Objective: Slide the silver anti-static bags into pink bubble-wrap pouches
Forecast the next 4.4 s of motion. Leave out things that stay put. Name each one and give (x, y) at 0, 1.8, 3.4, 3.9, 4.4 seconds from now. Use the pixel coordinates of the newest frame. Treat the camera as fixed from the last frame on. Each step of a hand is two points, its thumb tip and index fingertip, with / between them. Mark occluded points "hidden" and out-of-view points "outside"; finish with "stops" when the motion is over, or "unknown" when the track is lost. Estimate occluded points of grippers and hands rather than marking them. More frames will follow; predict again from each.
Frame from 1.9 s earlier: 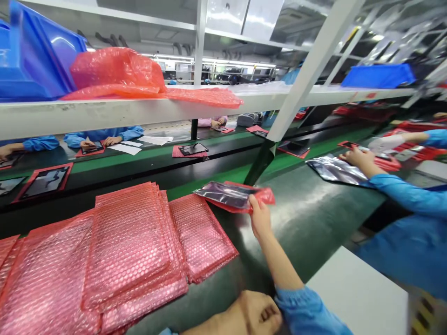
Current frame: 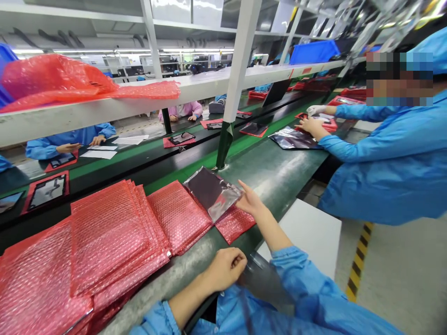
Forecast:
silver anti-static bag: (212, 193) (287, 197) hidden (268, 229) (266, 221)
pink bubble-wrap pouch: (233, 221) (213, 177) (226, 191) (219, 190) (228, 183)
left hand: (244, 263)/(247, 267) (218, 187)/(223, 184) (229, 204)/(229, 202) (232, 209)/(234, 207) (218, 202)/(220, 198)
right hand: (235, 181)/(228, 187) (329, 204)/(320, 198) unknown

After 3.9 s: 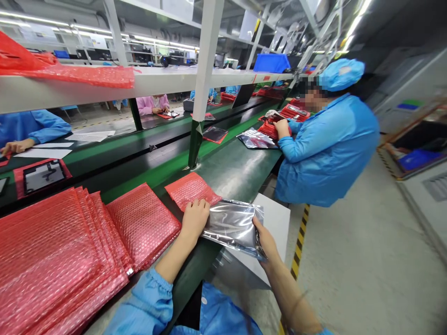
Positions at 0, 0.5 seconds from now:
pink bubble-wrap pouch: (191, 191) (199, 183)
left hand: (202, 210)/(204, 207) (189, 204)/(191, 199)

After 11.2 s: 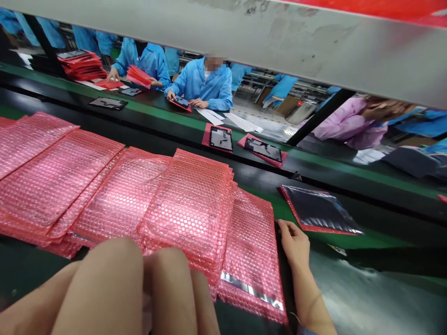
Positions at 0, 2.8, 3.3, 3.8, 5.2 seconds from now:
silver anti-static bag: (321, 210) (289, 195) (274, 194) (303, 194) (307, 259)
pink bubble-wrap pouch: (307, 223) (269, 202) (257, 198) (277, 201) (292, 245)
right hand: (279, 221)/(277, 224) (292, 217)/(289, 215) (304, 203)/(309, 212) (339, 195)/(341, 208) (351, 309)/(370, 334)

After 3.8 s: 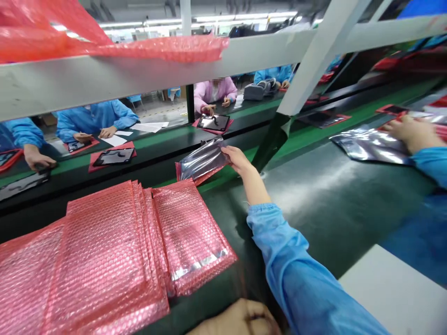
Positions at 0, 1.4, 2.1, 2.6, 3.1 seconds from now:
silver anti-static bag: (205, 160) (234, 201) (240, 197) (323, 230) (337, 316)
pink bubble-wrap pouch: (198, 176) (218, 201) (228, 212) (240, 205) (241, 204)
right hand: (218, 148)/(226, 154) (267, 210)/(280, 216) (257, 193)/(257, 199) (398, 255)/(384, 259) (418, 328)/(395, 328)

